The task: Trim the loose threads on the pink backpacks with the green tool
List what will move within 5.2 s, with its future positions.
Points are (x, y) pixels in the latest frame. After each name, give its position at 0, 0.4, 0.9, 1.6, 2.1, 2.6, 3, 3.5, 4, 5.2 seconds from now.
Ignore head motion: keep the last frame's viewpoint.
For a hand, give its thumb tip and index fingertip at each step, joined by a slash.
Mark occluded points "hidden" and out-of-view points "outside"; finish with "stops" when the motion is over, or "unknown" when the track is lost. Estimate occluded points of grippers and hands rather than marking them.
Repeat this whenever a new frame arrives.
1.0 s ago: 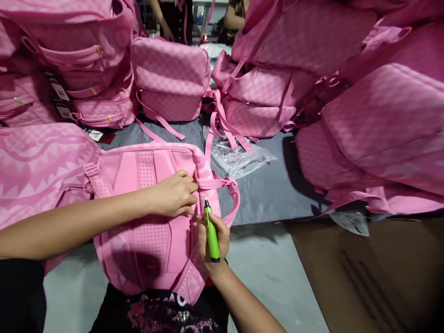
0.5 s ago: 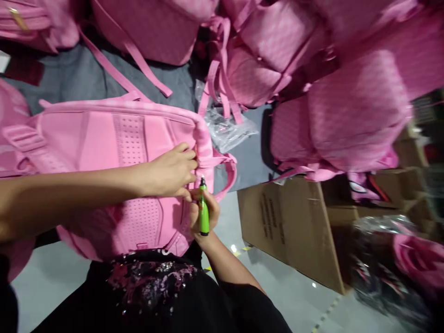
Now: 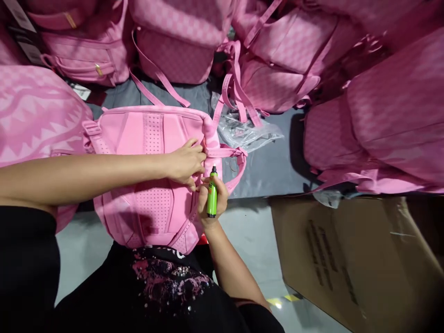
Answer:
green pen-shaped trimming tool: (212, 193) (215, 199) (230, 184) (219, 179) (222, 179) (222, 176) (223, 176) (227, 186) hidden (206, 204)
pink patterned backpack: (154, 176) (159, 181) (160, 176) (157, 173) (158, 175) (158, 171) (159, 172) (161, 192) (183, 253) (179, 216)
left hand: (197, 187)/(195, 176) (191, 162)/(184, 148) (196, 185)/(190, 174) (196, 182)/(189, 174) (197, 181)/(189, 173) (196, 181)/(189, 172) (196, 182)/(189, 172) (192, 176)/(190, 166) (209, 247)/(188, 221) (189, 173)/(216, 144)
right hand: (203, 190)/(215, 178) (205, 193)/(217, 182) (213, 179)/(212, 180) (205, 176)/(205, 177) (206, 174)/(206, 177) (205, 174)/(206, 176) (206, 173)/(205, 179) (210, 184)/(210, 179) unknown

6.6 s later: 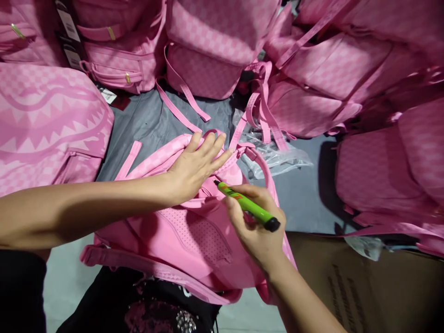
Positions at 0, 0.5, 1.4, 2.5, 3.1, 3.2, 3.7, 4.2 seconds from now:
green pen-shaped trimming tool: (247, 205) (228, 200) (217, 201) (203, 211) (183, 226) (178, 222) (176, 212) (179, 210)
pink patterned backpack: (189, 222) (190, 220) (188, 218) (189, 241) (182, 263) (181, 257) (181, 246) (186, 242)
left hand: (202, 174)/(231, 150) (203, 173)/(230, 151) (199, 170)/(228, 149) (193, 174)/(223, 153) (138, 194)/(162, 147) (143, 186)/(170, 143) (156, 193)/(178, 143) (152, 175)/(184, 147)
right hand: (228, 200)/(229, 192) (214, 197)/(208, 195) (208, 199)/(203, 191) (198, 210)/(192, 202) (170, 223)/(164, 215) (166, 221)/(161, 213) (166, 210)/(162, 200) (169, 208)/(165, 199)

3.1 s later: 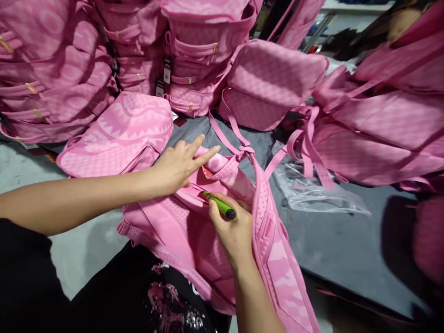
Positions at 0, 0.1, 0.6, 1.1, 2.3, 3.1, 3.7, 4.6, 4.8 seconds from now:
green pen-shaped trimming tool: (221, 205) (217, 203) (214, 198) (216, 198) (211, 199) (205, 196) (202, 187) (201, 186) (206, 189)
pink patterned backpack: (212, 236) (209, 235) (209, 231) (213, 230) (216, 222) (220, 223) (222, 219) (221, 215) (221, 214)
left hand: (189, 178)/(219, 148) (193, 174)/(223, 148) (198, 184)/(226, 151) (199, 170)/(229, 156) (194, 168)/(225, 146) (192, 169)/(223, 144) (193, 162)/(225, 146) stops
right hand: (211, 200)/(207, 194) (208, 198)/(204, 194) (207, 194)/(205, 187) (209, 194)/(207, 187) (204, 197)/(200, 189) (199, 194)/(194, 187) (200, 187)/(198, 177) (200, 185)/(196, 174) (202, 187)/(198, 178)

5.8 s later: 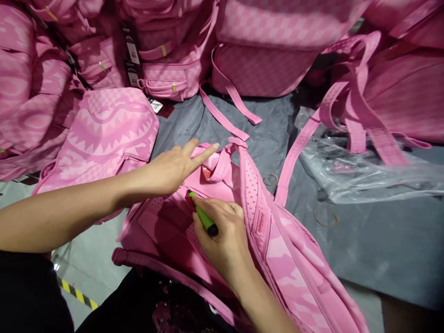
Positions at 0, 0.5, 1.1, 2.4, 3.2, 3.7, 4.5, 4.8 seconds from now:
green pen-shaped trimming tool: (203, 215) (199, 210) (198, 211) (195, 210) (396, 205) (384, 190) (383, 185) (397, 204)
pink patterned backpack: (229, 244) (228, 243) (225, 240) (197, 232) (204, 226) (208, 228) (205, 222) (202, 235)
clear plastic bag: (368, 174) (368, 174) (368, 174) (368, 174) (368, 167) (362, 165) (367, 166) (369, 174)
left hand: (180, 172)/(215, 147) (181, 173)/(216, 146) (179, 171)/(215, 147) (183, 171)/(215, 146) (186, 173)/(211, 147) (183, 174)/(215, 146) (184, 173)/(213, 149) (190, 172)/(214, 145)
right hand: (196, 212)/(190, 201) (193, 208)/(184, 201) (192, 207)/(183, 199) (191, 214)/(183, 204) (344, 170)/(347, 161) (326, 167)/(324, 163) (314, 162)/(323, 156) (399, 207)/(396, 213)

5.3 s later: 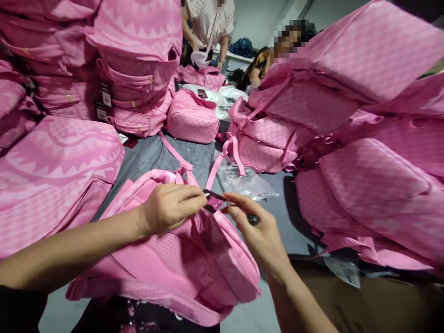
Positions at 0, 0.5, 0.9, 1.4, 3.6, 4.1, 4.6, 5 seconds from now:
green pen-shaped trimming tool: (251, 218) (203, 199) (198, 208) (198, 202) (317, 250) (233, 176) (228, 199) (217, 229)
pink patterned backpack: (170, 254) (163, 244) (158, 244) (156, 245) (271, 179) (223, 68) (203, 102) (203, 102)
pink patterned backpack: (59, 180) (59, 180) (59, 180) (59, 180) (59, 180) (59, 180) (53, 149) outside
small black card: (215, 199) (182, 194) (165, 214) hidden hidden hidden hidden hidden
left hand: (199, 205)/(208, 205) (146, 197)/(143, 172) (145, 212)/(143, 179) (136, 213)/(135, 183) outside/(237, 74) (215, 93)/(219, 86) (131, 176)/(121, 148) outside
right hand: (225, 205)/(220, 203) (189, 196)/(186, 197) (165, 213)/(165, 215) (165, 206)/(164, 208) (276, 219)/(255, 203) (221, 170)/(215, 170) (211, 198)/(207, 195) (196, 226)/(196, 211)

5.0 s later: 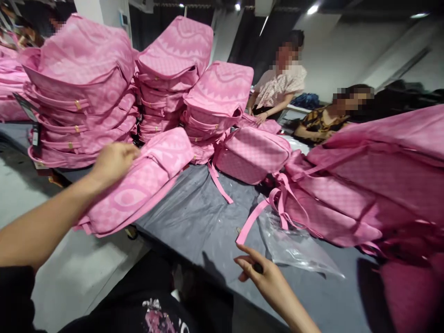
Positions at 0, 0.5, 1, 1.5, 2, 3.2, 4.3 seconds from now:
green pen-shaped trimming tool: (257, 267) (229, 246) (186, 257) (213, 264) (249, 284) (249, 253) (246, 246)
pink patterned backpack: (139, 183) (179, 233) (191, 249) (207, 233) (219, 228) (186, 213) (187, 213)
left hand: (137, 145)/(137, 149) (178, 255)/(186, 221) (165, 260)/(170, 231) (198, 273)/(211, 260) (243, 255)/(236, 247) (216, 231)/(212, 229) (212, 226)/(208, 222)
right hand: (237, 253)/(235, 242) (208, 238)/(205, 231) (183, 223)/(187, 218) (224, 239)/(222, 238) (250, 268)/(235, 256) (240, 240)/(232, 242) (232, 233)/(230, 235)

